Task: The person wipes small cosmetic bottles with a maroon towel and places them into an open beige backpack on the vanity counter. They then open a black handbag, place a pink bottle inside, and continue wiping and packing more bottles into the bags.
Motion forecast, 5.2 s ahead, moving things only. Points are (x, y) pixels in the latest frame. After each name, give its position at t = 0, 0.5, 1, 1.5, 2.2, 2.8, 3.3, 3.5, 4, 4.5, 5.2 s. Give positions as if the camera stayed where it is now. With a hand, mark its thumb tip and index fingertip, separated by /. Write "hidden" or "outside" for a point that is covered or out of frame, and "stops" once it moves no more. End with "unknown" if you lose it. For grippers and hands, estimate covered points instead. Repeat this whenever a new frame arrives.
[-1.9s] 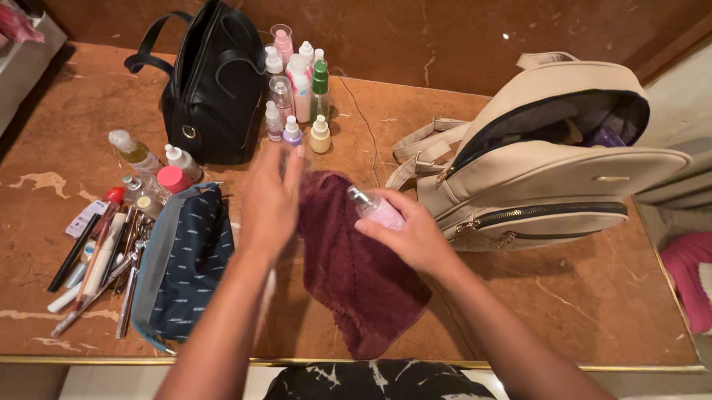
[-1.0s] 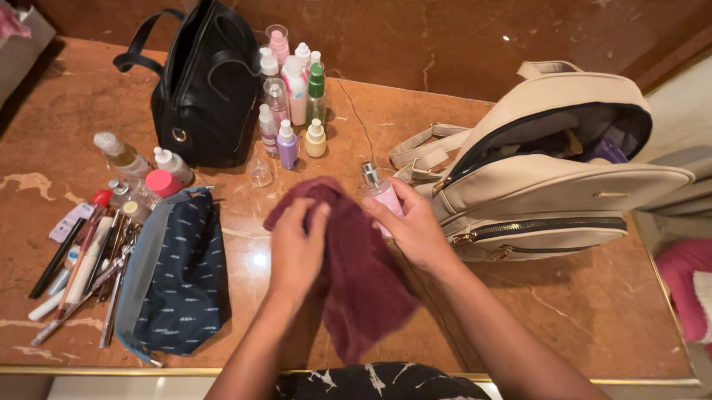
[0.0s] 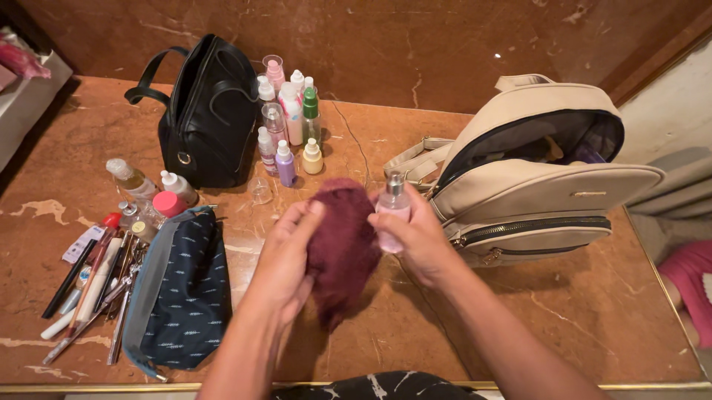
maroon towel: (342, 247) (347, 250) (338, 231) (365, 222) (351, 238) (343, 218) (352, 234) (348, 219) (368, 209) (363, 203) (344, 228)
pink-label spray bottle with silver nozzle: (393, 211) (403, 199) (410, 190) (394, 206) (380, 215) (383, 208) (378, 208) (372, 203) (380, 190) (353, 179) (354, 187)
left hand: (319, 213)/(324, 212) (334, 235)/(347, 209) (313, 215)/(337, 190) (361, 174)/(369, 152) (326, 182)/(332, 179) (335, 182)/(342, 171) (322, 177)/(331, 165) (318, 174)/(333, 152) (361, 187)/(358, 168) (344, 182)/(352, 164) (305, 168)/(323, 180)
right hand: (370, 216)/(376, 193) (380, 208)/(389, 180) (385, 198)/(398, 177) (383, 205)/(365, 189) (367, 228)/(365, 202) (399, 188)/(373, 194) (386, 187)/(372, 200) (390, 190)/(366, 198) (398, 176)/(357, 186) (372, 196)/(357, 189) (351, 209)/(351, 158)

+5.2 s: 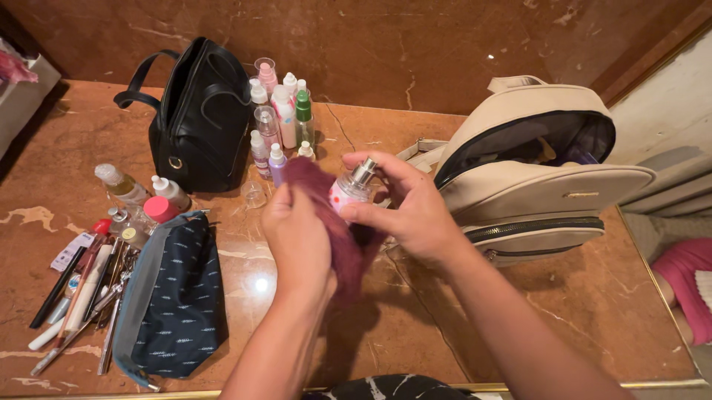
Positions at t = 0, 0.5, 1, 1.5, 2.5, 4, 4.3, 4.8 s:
maroon towel: (339, 233) (333, 220) (369, 226) (332, 262) (263, 270) (336, 256) (334, 256) (332, 236)
pink-label spray bottle with silver nozzle: (349, 192) (355, 186) (357, 222) (358, 255) (333, 198) stops
left hand: (300, 173)/(318, 186) (300, 193)/(307, 181) (346, 177)/(354, 162) (272, 196)/(288, 189) (199, 256)/(225, 238) (327, 239)/(328, 226) (314, 227)/(320, 211) (316, 222)/(324, 216)
right hand: (346, 214)/(345, 163) (363, 192)/(379, 162) (373, 181)/(357, 180) (347, 235)/(338, 234) (268, 211)/(257, 197) (343, 184)/(313, 207) (342, 189)/(312, 217) (338, 187)/(323, 197)

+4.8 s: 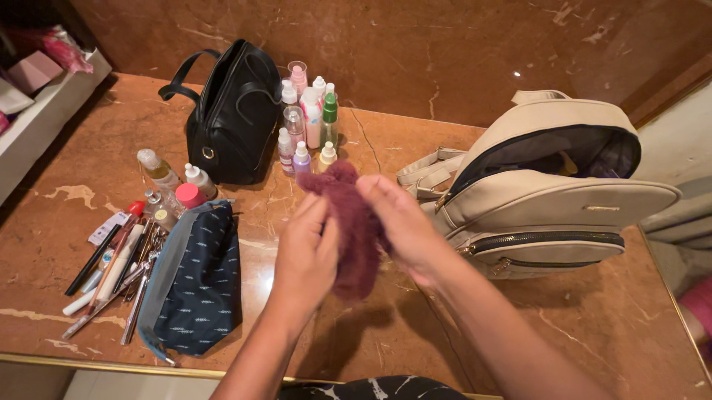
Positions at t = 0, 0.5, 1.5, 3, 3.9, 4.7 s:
maroon towel: (354, 228) (363, 246) (376, 250) (340, 240) (354, 251) (349, 252)
left hand: (340, 213)/(348, 208) (348, 215)/(361, 200) (362, 233)/(366, 212) (330, 206)/(347, 201) (346, 227)/(351, 215) (342, 238)/(348, 212)
right hand: (363, 182)/(347, 191) (375, 179)/(336, 198) (386, 185)/(351, 200) (359, 222)/(343, 196) (368, 187)/(352, 210) (363, 197)/(358, 204)

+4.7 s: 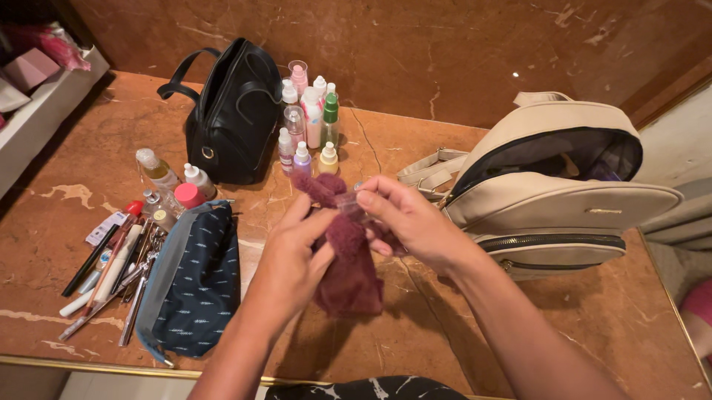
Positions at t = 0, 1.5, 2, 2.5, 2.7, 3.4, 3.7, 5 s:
maroon towel: (348, 253) (338, 213) (352, 203) (344, 249) (342, 252) (324, 261) stops
pink-label spray bottle with silver nozzle: (358, 194) (358, 194) (358, 194) (358, 194) (358, 194) (358, 194) (363, 208) (412, 197)
clear plastic bottle cap: (350, 204) (359, 194) (355, 202) (351, 209) (349, 208) (342, 205) (353, 190) (390, 153)
left hand: (342, 239)/(349, 213) (336, 197)/(334, 182) (359, 211)/(351, 171) (335, 200)/(338, 195) (326, 197)/(329, 206) (355, 217)/(342, 185) (358, 190)/(346, 157) (401, 163)/(386, 120)
right hand: (363, 198)/(358, 205) (358, 201)/(352, 195) (375, 187)/(365, 182) (350, 224)/(350, 207) (348, 221)/(345, 211) (366, 200)/(361, 195) (347, 217)/(363, 190) (409, 185)/(393, 178)

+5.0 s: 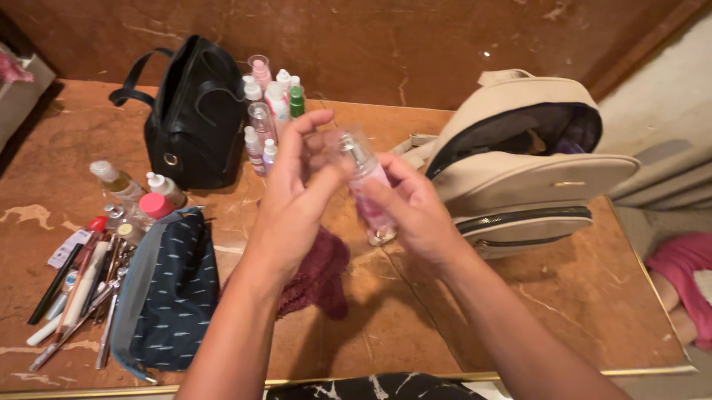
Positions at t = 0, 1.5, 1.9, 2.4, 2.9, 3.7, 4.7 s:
pink-label spray bottle with silver nozzle: (369, 191) (524, 136) (529, 138) (542, 149) (564, 159) hidden hidden
clear plastic bottle cap: (349, 148) (514, 132) (516, 139) (532, 148) (545, 155) hidden hidden
beige backpack: (517, 169) (534, 167) (528, 171) (521, 172) (520, 172) (504, 184) (504, 184)
slim translucent pink spray bottle: (261, 122) (261, 122) (261, 122) (261, 122) (261, 122) hidden (203, 102)
clear plastic bottle cap: (258, 110) (258, 110) (258, 110) (258, 110) (258, 110) hidden (195, 91)
left hand: (357, 157)/(339, 115) (522, 192)/(507, 161) (518, 187)/(504, 160) (511, 185)/(493, 160) (501, 183)/(475, 154) (262, 123)/(252, 111) (212, 108)/(188, 73)
right hand: (370, 179)/(357, 173) (514, 156)/(502, 123) (524, 159)/(504, 131) (526, 175)/(507, 146) (558, 172)/(513, 150) (294, 204)/(291, 197) (270, 186)/(285, 149)

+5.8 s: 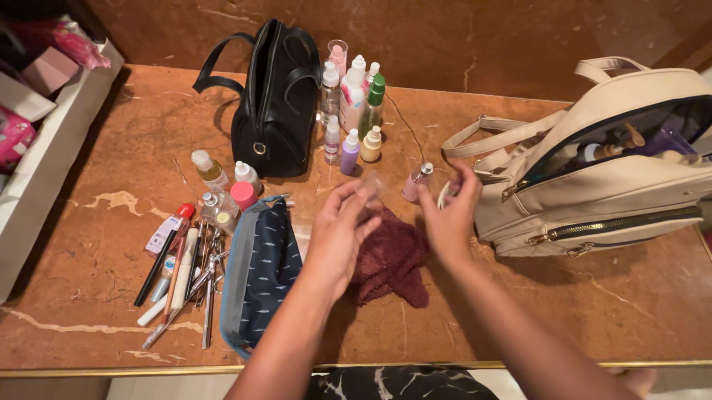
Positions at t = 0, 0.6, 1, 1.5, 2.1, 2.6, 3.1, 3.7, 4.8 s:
maroon towel: (387, 258) (365, 238) (358, 218) (368, 196) (370, 210) (389, 231) (387, 239) (388, 251) (401, 218)
clear plastic bottle cap: (370, 189) (433, 207) (436, 204) (413, 181) (443, 168) (426, 197) (433, 192) (430, 177) hidden
left hand: (361, 194)/(363, 185) (388, 261)/(376, 236) (332, 189)/(353, 201) (342, 154)/(370, 146) (302, 168)/(331, 166) (389, 196)/(394, 190) (404, 202)/(384, 202) (366, 175)/(389, 203) (408, 212)/(408, 201)
right hand: (417, 190)/(453, 164) (430, 217)/(434, 193) (428, 216)/(430, 187) (431, 180)/(410, 161) (463, 161)/(433, 151) (454, 184)/(401, 179) (460, 192)/(415, 184) (425, 191)/(420, 161) (427, 176)/(422, 172)

